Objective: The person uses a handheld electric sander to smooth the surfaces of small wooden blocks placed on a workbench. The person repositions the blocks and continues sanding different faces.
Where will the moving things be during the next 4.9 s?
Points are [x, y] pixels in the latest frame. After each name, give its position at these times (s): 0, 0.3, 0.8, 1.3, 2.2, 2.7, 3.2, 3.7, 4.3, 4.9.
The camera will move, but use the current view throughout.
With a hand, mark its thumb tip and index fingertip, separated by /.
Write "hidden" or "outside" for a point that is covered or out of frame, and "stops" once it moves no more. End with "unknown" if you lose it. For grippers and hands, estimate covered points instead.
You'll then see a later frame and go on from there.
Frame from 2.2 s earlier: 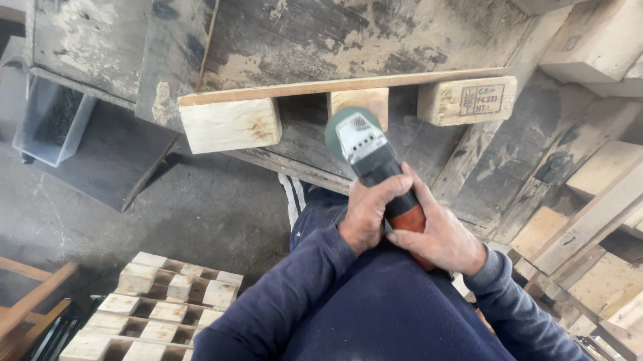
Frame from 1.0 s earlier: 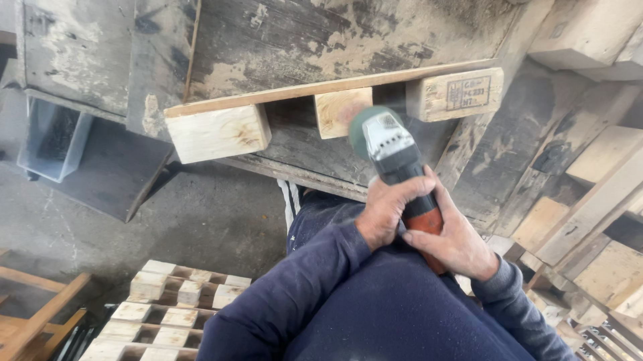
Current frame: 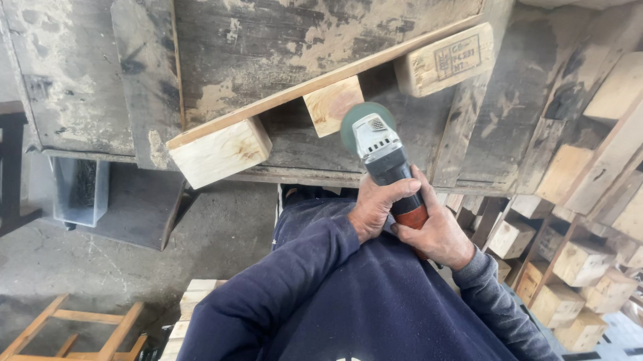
orange and black electric sander: [390, 172] [446, 153] [486, 124] [480, 117] [494, 126] [487, 116] [488, 127] [490, 113] [487, 94] [500, 95]
left hand: [415, 183]/[410, 170] [473, 165]/[466, 154] [515, 128]/[504, 122] [514, 116]/[501, 112] [527, 127]/[513, 123] [521, 120]/[509, 115] [524, 122]/[509, 115] [526, 114]/[512, 108] [516, 91]/[503, 87] [533, 94]/[519, 92]
right hand: [396, 228]/[417, 162] [447, 212]/[474, 151] [491, 174]/[510, 117] [495, 168]/[502, 108] [505, 178]/[518, 119] [501, 171]/[514, 114] [500, 180]/[514, 117] [499, 167]/[518, 104] [499, 147]/[512, 84] [510, 148]/[526, 89]

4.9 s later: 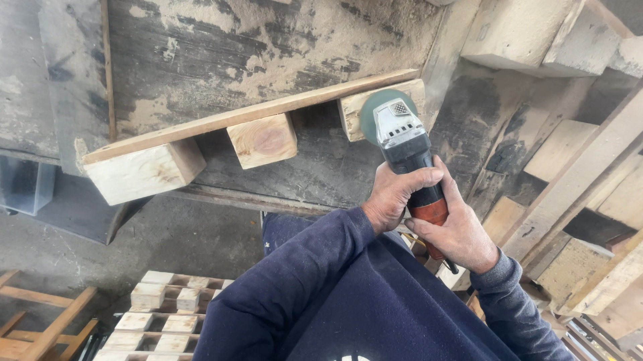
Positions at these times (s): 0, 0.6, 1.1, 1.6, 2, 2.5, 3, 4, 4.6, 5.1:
orange and black electric sander: [412, 162] [427, 161] [451, 163] [405, 177] [411, 168] [419, 175] [420, 174] [420, 182] [396, 195] [421, 185]
left hand: [437, 173]/[432, 162] [452, 171]/[446, 157] [475, 175]/[469, 161] [429, 184]/[424, 172] [439, 188]/[433, 174] [445, 187]/[439, 173] [447, 186]/[443, 174] [449, 189]/[441, 178] [419, 206]/[414, 194] [443, 200]/[436, 183]
right hand: [412, 222]/[444, 157] [421, 217]/[456, 154] [439, 217]/[479, 159] [405, 233]/[436, 168] [409, 232]/[443, 168] [417, 234]/[450, 171] [418, 235]/[452, 169] [417, 238]/[448, 173] [398, 255]/[425, 186] [417, 241]/[448, 181]

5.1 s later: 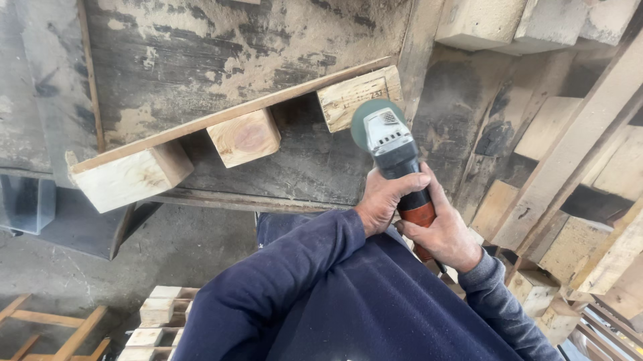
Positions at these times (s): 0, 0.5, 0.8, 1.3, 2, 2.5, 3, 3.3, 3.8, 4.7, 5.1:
orange and black electric sander: [401, 168] [419, 166] [371, 179] [427, 166] [383, 181] [426, 170] [404, 166] [404, 166] [394, 162] [423, 142] [428, 133]
left hand: [422, 179]/[416, 164] [442, 177]/[437, 162] [396, 188]/[393, 176] [451, 178]/[446, 167] [408, 189]/[402, 177] [452, 184]/[446, 169] [426, 174]/[423, 163] [429, 175]/[424, 162] [416, 169]/[412, 158] [448, 152]/[442, 144] [453, 144]/[448, 138]
right hand: [403, 225]/[429, 162] [412, 218]/[447, 159] [382, 234]/[400, 173] [424, 219]/[453, 162] [391, 232]/[408, 172] [423, 221]/[454, 165] [406, 221]/[433, 161] [408, 223]/[434, 162] [400, 220]/[422, 154] [421, 203]/[454, 141] [426, 194]/[459, 136]

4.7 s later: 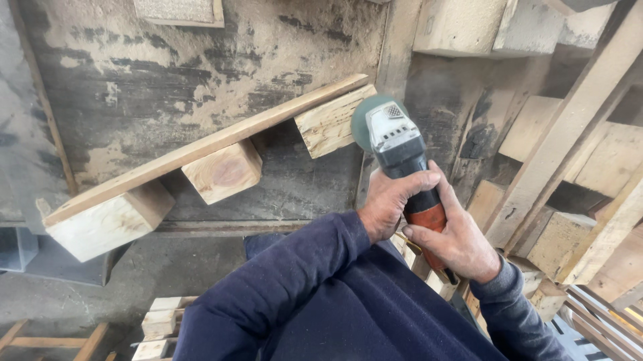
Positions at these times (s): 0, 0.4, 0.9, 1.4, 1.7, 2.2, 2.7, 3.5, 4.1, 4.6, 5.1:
orange and black electric sander: [406, 167] [411, 158] [412, 157] [411, 178] [390, 157] [397, 171] [386, 161] [379, 176] [387, 171] [388, 168] [369, 190]
left hand: [431, 180]/[425, 169] [435, 171]/[431, 162] [438, 172]/[433, 163] [439, 190]/[432, 179] [413, 171]/[411, 162] [421, 175]/[415, 163] [414, 179]/[412, 168] [402, 181]/[399, 170] [410, 183]/[403, 167] [413, 185]/[407, 171] [393, 201]/[390, 187]
right hand: [408, 231]/[437, 164] [412, 221]/[442, 157] [413, 220]/[441, 156] [411, 238]/[439, 172] [395, 225]/[420, 157] [399, 228]/[424, 158] [393, 231]/[421, 162] [387, 235]/[408, 165] [390, 234]/[418, 167] [391, 233]/[419, 168] [381, 248]/[400, 181]

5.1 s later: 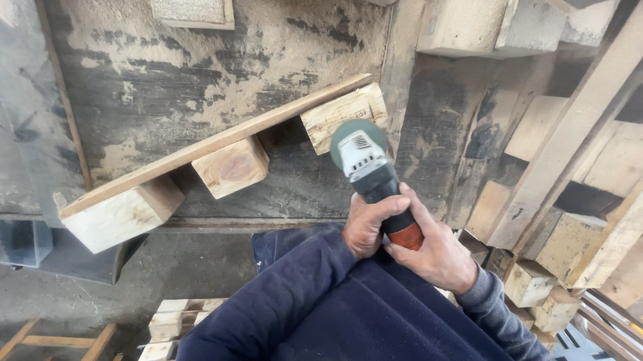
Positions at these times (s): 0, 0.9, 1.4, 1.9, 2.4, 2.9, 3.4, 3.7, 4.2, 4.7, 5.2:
orange and black electric sander: [379, 190] [426, 167] [378, 176] [391, 175] [416, 170] [397, 185] [412, 181] [425, 171] [363, 191] [352, 179] [354, 169]
left hand: [403, 200]/[400, 186] [449, 179]/[448, 169] [402, 185]/[401, 172] [414, 184]/[411, 172] [438, 181]/[437, 171] [418, 196]/[416, 182] [435, 194]/[433, 183] [448, 182]/[445, 171] [386, 197]/[384, 184] [374, 187]/[374, 174] [376, 180]/[374, 168]
right hand: [390, 247]/[409, 181] [425, 223]/[458, 161] [390, 232]/[408, 166] [396, 231]/[420, 163] [417, 226]/[449, 164] [405, 242]/[426, 176] [415, 236]/[443, 176] [421, 226]/[453, 164] [376, 248]/[388, 176] [367, 237]/[384, 162] [373, 234]/[389, 164]

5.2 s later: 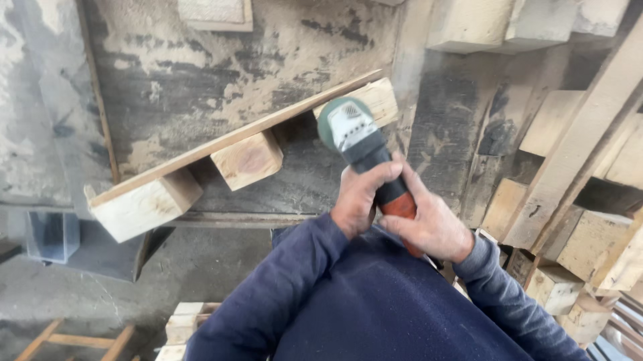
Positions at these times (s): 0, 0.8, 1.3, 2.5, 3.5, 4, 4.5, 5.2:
orange and black electric sander: [371, 158] [413, 183] [385, 192] [353, 204] [317, 225] [327, 212] [347, 213] [382, 228]
wooden plank with three blocks: [243, 152] [243, 152] [243, 152] [243, 152] [243, 152] [225, 136] [123, 106] [114, 129]
left hand: [393, 167]/[391, 157] [439, 193]/[431, 176] [411, 203]/[406, 193] [368, 223]/[370, 208] [310, 271]/[322, 215] [255, 164]/[232, 99] [159, 136]/[82, 94] [119, 185]/[69, 157]
right hand: [390, 222]/[406, 154] [411, 233]/[436, 174] [399, 249]/[411, 187] [342, 262]/[380, 207] [300, 241]/[325, 209] [301, 240]/[315, 211] [332, 234]/[335, 209] [365, 249]/[367, 224]

